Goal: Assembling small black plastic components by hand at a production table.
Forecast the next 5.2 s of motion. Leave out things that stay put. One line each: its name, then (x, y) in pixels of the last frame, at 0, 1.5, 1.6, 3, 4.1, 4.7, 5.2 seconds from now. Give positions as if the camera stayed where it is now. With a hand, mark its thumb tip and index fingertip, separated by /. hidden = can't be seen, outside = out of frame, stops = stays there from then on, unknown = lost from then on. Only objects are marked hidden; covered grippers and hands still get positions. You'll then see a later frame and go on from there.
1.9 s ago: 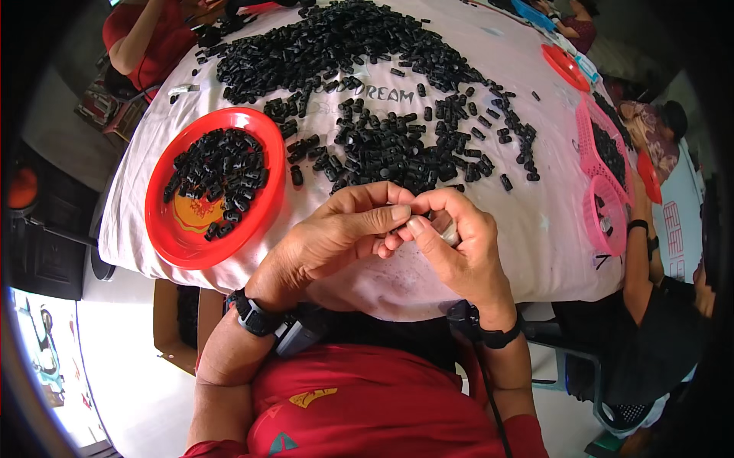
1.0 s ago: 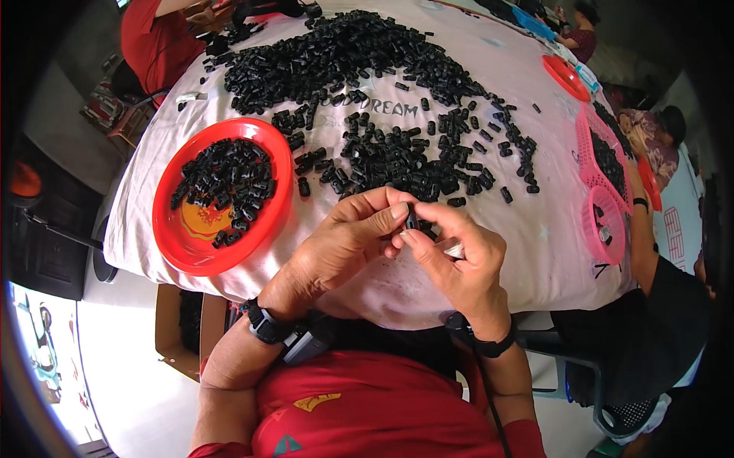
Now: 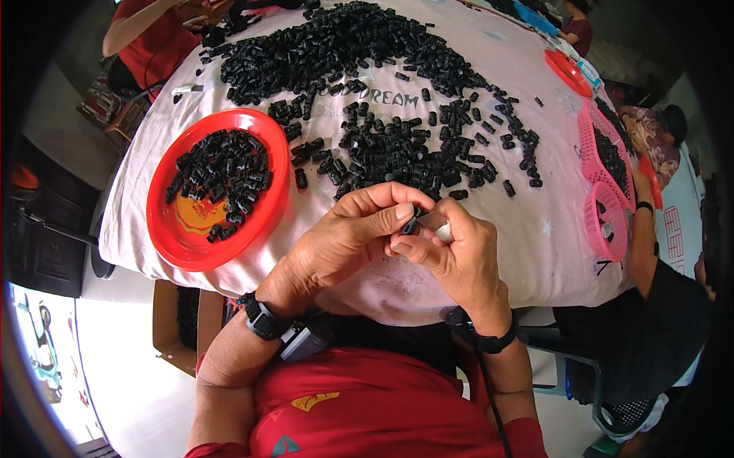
small blade with white wrapped handle: (442, 229) (464, 243) (465, 243) (469, 231) (474, 230) (472, 231) (479, 222)
small black plastic component: (409, 223) (416, 227) (416, 227) (418, 220) (422, 223) (429, 214) hidden
left hand: (408, 203)/(429, 201) (407, 225)/(425, 211) (407, 225)/(426, 210) (407, 207)/(422, 213) (407, 217)/(421, 210) (418, 222)/(420, 209) (213, 127)/(231, 125)
right hand: (393, 245)/(429, 229) (425, 230)/(427, 216) (426, 229)/(428, 216) (433, 217)/(430, 206) (438, 220)/(430, 207) (439, 212)/(433, 197) (447, 199)/(440, 196)

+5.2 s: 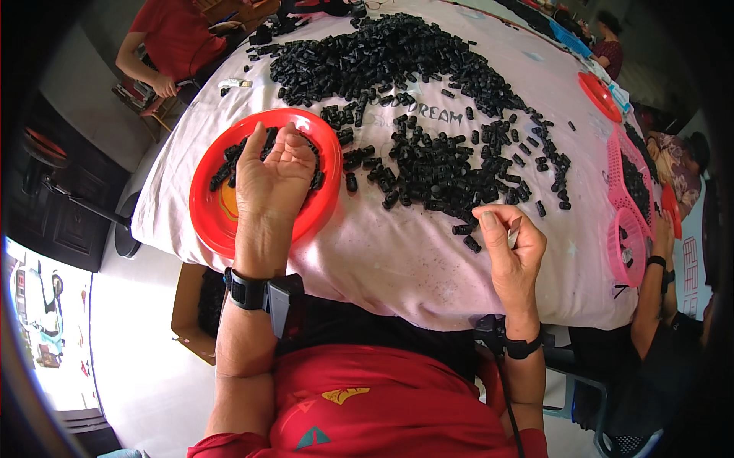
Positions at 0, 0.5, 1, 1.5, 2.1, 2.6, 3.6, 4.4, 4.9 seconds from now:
small blade with white wrapped handle: (513, 237) (504, 241) (499, 247) (503, 248) (491, 245) (483, 240) (483, 240) (481, 242) (489, 246)
left hand: (268, 124)/(285, 125) (399, 201)/(398, 190) (448, 220)/(456, 220) (447, 219)/(457, 220) (445, 217)/(463, 212) (451, 223)/(468, 219) (452, 224)/(467, 220) (450, 224)/(465, 219) (450, 214)/(467, 209)
right hand: (487, 214)/(480, 211) (475, 221)/(472, 219) (468, 230)/(466, 216) (468, 231)/(467, 213) (452, 244)/(475, 234) (441, 250)/(475, 243) (439, 249)/(483, 247) (442, 248)/(482, 249) (446, 247)/(477, 248)

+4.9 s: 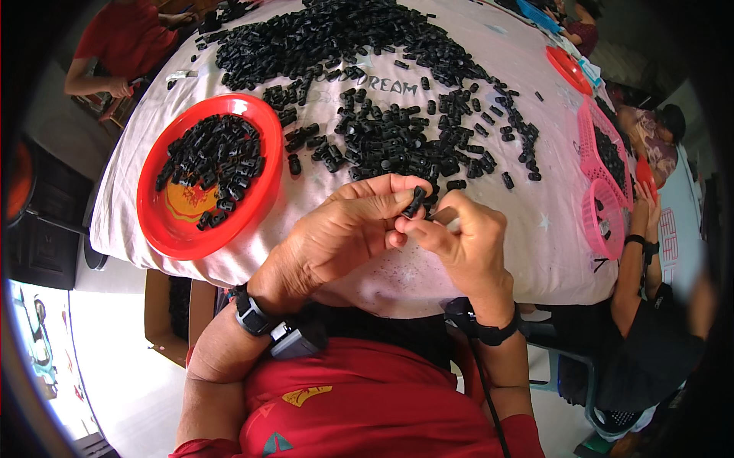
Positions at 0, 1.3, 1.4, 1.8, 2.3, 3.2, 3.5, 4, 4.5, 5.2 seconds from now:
small blade with white wrapped handle: (451, 223) (450, 218) (451, 217) (448, 216) (441, 222) (465, 225) stops
left hand: (403, 190)/(423, 183) (407, 196)/(431, 191) (409, 199)/(435, 194) (411, 197)/(432, 190) (410, 200)/(430, 195) (411, 197)/(431, 191) (405, 197)/(424, 194) (410, 207)/(425, 198) (410, 213)/(424, 193) (400, 199)/(420, 187)
right hand: (401, 227)/(438, 226) (398, 228)/(439, 216) (401, 231)/(443, 217) (399, 231)/(441, 217) (395, 233)/(432, 223) (418, 218)/(438, 210) (429, 210)/(425, 197) (430, 210)/(431, 200) (432, 210)/(432, 197) (427, 210)/(449, 211)

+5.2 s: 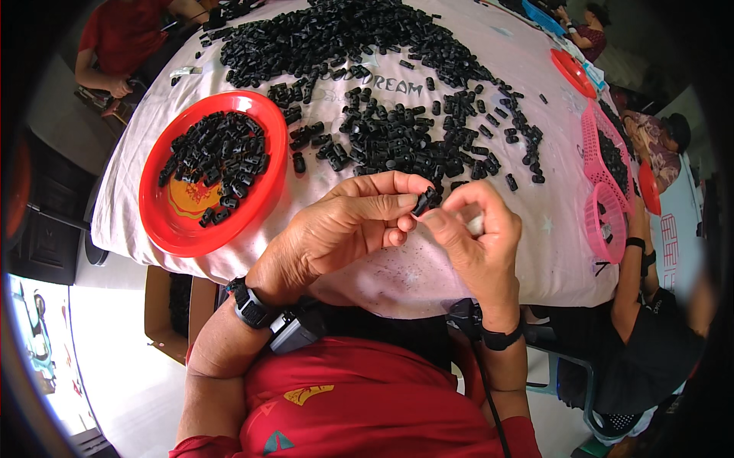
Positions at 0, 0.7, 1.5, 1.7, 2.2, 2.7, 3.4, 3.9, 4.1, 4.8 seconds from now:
small blade with white wrapped handle: (473, 224) (453, 218) (453, 215) (453, 214) (473, 220) (471, 226) (476, 218) (476, 220) (474, 219) (506, 211)
left hand: (404, 199)/(425, 188) (410, 203)/(429, 191) (409, 201)/(427, 188) (408, 202)/(426, 188) (405, 196)/(424, 188) (415, 204)/(427, 201) (414, 199)/(427, 197) (412, 190)/(426, 205) (417, 203)/(429, 216) (211, 110)/(231, 103)
right hand: (432, 211)/(453, 212) (406, 228)/(446, 219) (403, 226)/(447, 217) (404, 224)/(447, 218) (434, 207)/(441, 195) (432, 207)/(434, 197) (441, 199)/(439, 192) (442, 204)/(437, 194) (438, 204)/(437, 200) (471, 185)/(469, 187)

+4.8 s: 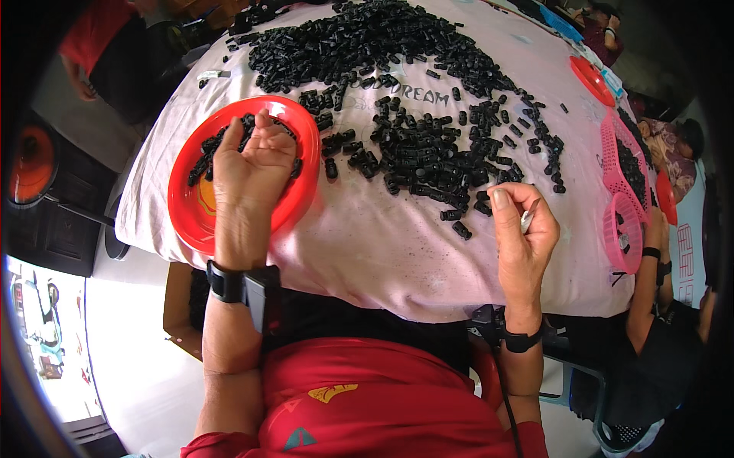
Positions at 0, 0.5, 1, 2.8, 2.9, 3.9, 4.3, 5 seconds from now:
small blade with white wrapped handle: (526, 220) (517, 218) (487, 230) (478, 231) (479, 231) (471, 229) (480, 228) (478, 226)
small black plastic component: hidden hidden (447, 206) (454, 221) (454, 221) (454, 214) stops
left hand: (240, 115)/(261, 109) (397, 192)/(392, 167) (435, 214)/(440, 188) (439, 218)/(461, 206) (439, 219)/(460, 206) (438, 212)/(456, 201) stops
right hand: (494, 195)/(492, 197) (488, 196)/(486, 199) (455, 212)/(455, 196) (431, 245)/(472, 233) (431, 245)/(472, 233) (430, 237)/(475, 234) stops

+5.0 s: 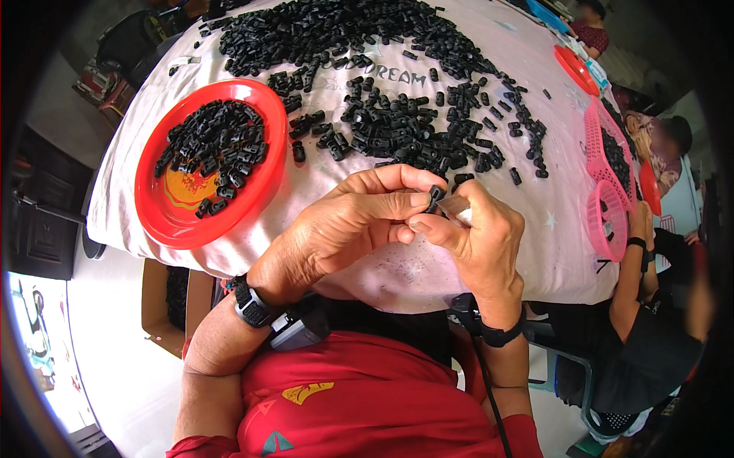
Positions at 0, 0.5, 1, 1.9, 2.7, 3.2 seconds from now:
small blade with white wrapped handle: (460, 211) (469, 225) (466, 228) (456, 212) stops
left hand: (418, 196)/(438, 183) (410, 185)/(430, 185) (409, 173)/(429, 172) (422, 191)/(444, 185) stops
right hand: (412, 220)/(460, 218) (431, 208)/(441, 192) (425, 207)/(442, 196) (405, 227)/(451, 212) (405, 225)/(447, 212) (405, 227)/(447, 218)

